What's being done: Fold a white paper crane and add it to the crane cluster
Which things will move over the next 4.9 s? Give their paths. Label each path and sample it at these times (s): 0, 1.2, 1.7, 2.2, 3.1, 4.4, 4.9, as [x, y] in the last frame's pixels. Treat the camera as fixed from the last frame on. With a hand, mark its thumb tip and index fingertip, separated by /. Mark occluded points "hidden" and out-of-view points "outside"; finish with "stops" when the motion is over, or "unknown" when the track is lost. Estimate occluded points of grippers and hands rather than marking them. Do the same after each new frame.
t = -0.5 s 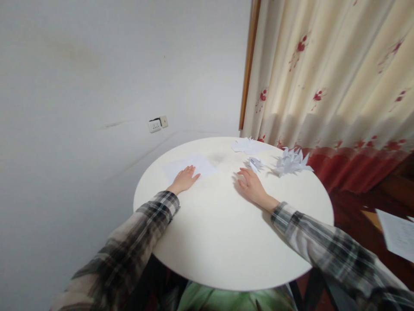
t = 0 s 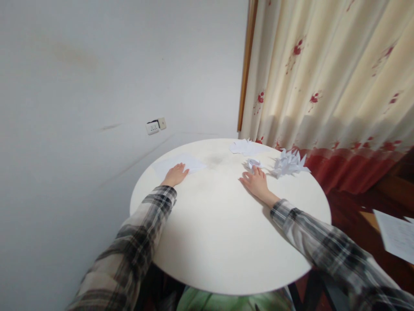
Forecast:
flat creased white paper sheet: [178, 165] [162, 164] stops
folded white paper crane: [253, 165] [228, 174] [229, 172] [227, 179] [233, 179] [230, 180] [230, 181]
left hand: [187, 170]/[184, 165] [224, 183]/[226, 169] [225, 177]/[226, 175] [223, 174]/[220, 177] [228, 179]/[228, 177] [226, 179]/[229, 169] [227, 177]/[228, 172]
right hand: [240, 179]/[244, 176] [236, 175]/[237, 175] [238, 171]/[238, 172] [231, 174]/[229, 176] [234, 177]/[231, 174] stops

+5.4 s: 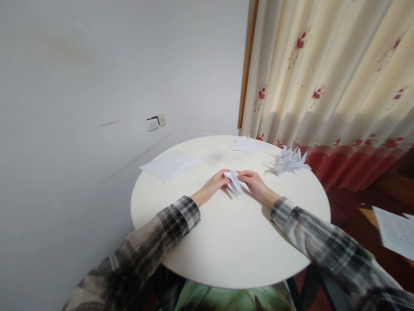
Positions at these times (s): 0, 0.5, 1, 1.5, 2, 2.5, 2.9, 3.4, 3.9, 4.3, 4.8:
folded white paper crane: [235, 181] [232, 181] [232, 181] [233, 179] [230, 172] [238, 176] [238, 170] [239, 171] [243, 170] [241, 171] [234, 182]
left hand: [232, 180]/[233, 173] [229, 175]/[231, 174] [230, 174]/[230, 175] [231, 182]/[231, 177] [225, 170]/[224, 172] [229, 174]/[227, 175] [229, 171]/[226, 173] [230, 174]/[228, 173] [235, 189]/[236, 189] [235, 192]/[237, 192] [230, 175]/[231, 176]
right hand: [237, 178]/[238, 177] [236, 179]/[237, 178] [236, 178]/[237, 173] [236, 180]/[236, 176] [239, 172]/[238, 174] [245, 173]/[247, 165] [238, 176]/[237, 173] [242, 170]/[242, 170] [245, 170]/[246, 171] [238, 175]/[242, 169] [234, 180]/[234, 178]

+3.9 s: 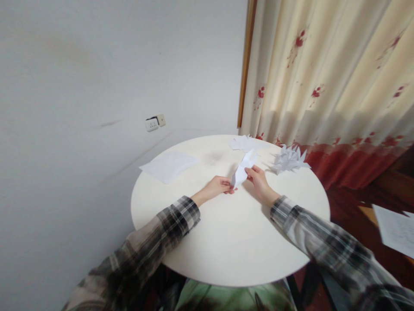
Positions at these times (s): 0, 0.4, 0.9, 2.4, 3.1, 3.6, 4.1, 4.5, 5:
folded white paper crane: [243, 169] [241, 170] [234, 181] [235, 181] [232, 182] [232, 178] stops
left hand: [235, 188]/[236, 188] [235, 192]/[237, 192] [229, 174]/[231, 175] [233, 174]/[229, 179] [229, 174]/[222, 174] [234, 179]/[228, 172] [224, 172]/[221, 169] [229, 175]/[228, 171] [230, 176]/[230, 169]
right hand: [245, 169]/[246, 170] [238, 174]/[242, 169] [234, 180]/[234, 177] [234, 175]/[234, 173] [234, 177]/[234, 176] [237, 175]/[237, 173] [237, 174]/[238, 173] [237, 174]/[238, 174] [233, 178]/[237, 172]

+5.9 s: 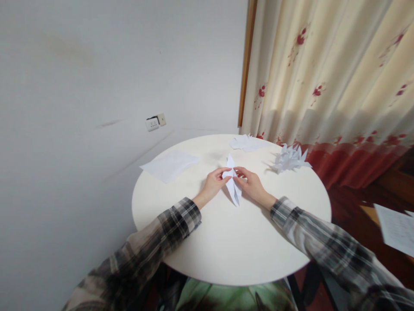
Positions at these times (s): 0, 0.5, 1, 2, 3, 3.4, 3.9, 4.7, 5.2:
left hand: [231, 178]/[231, 170] [230, 177]/[233, 177] [232, 178]/[236, 175] [232, 179]/[226, 163] [224, 177]/[224, 168] [230, 174]/[230, 171] [227, 175]/[231, 175] [232, 180]/[237, 174] [227, 172]/[230, 167]
right hand: [235, 178]/[233, 169] [240, 174]/[239, 166] [238, 173]/[242, 168] [238, 175]/[231, 175] [249, 166]/[248, 163] [249, 164]/[248, 165] [248, 165]/[247, 164] [253, 163]/[255, 161] [235, 175]/[233, 171]

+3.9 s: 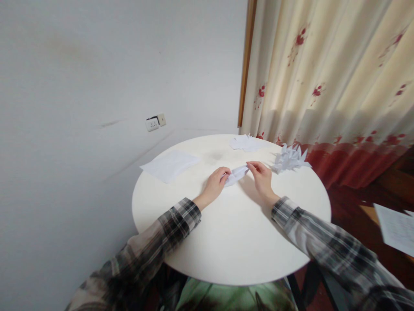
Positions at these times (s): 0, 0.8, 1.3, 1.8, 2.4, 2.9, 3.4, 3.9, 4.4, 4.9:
left hand: [227, 175]/[231, 175] [233, 180]/[238, 175] [227, 173]/[231, 167] [226, 171]/[227, 168] [220, 170]/[226, 163] [224, 173]/[226, 166] [228, 173]/[227, 167] [222, 173]/[223, 170] [225, 170]/[224, 174] [225, 170]/[225, 172]
right hand: [249, 165]/[247, 164] [253, 163]/[255, 161] [236, 175]/[234, 171] [234, 179]/[236, 181] [237, 176]/[240, 174] [237, 176]/[240, 172] [236, 176]/[240, 172] [237, 177]/[237, 174] [238, 174]/[240, 173] [241, 174]/[243, 175]

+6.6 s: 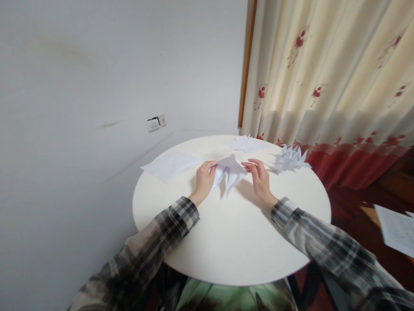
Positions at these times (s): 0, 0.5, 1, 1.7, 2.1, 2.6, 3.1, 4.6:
folded white paper crane: [229, 171] [220, 173] [225, 183] [231, 176] [232, 175] [232, 174] [229, 175] [222, 176]
right hand: [251, 166]/[249, 162] [245, 167]/[239, 170] [243, 168]/[243, 176] [246, 168]/[250, 173] [247, 168]/[252, 172] [241, 172]/[246, 167] [238, 178]/[236, 176] [242, 169]/[229, 179]

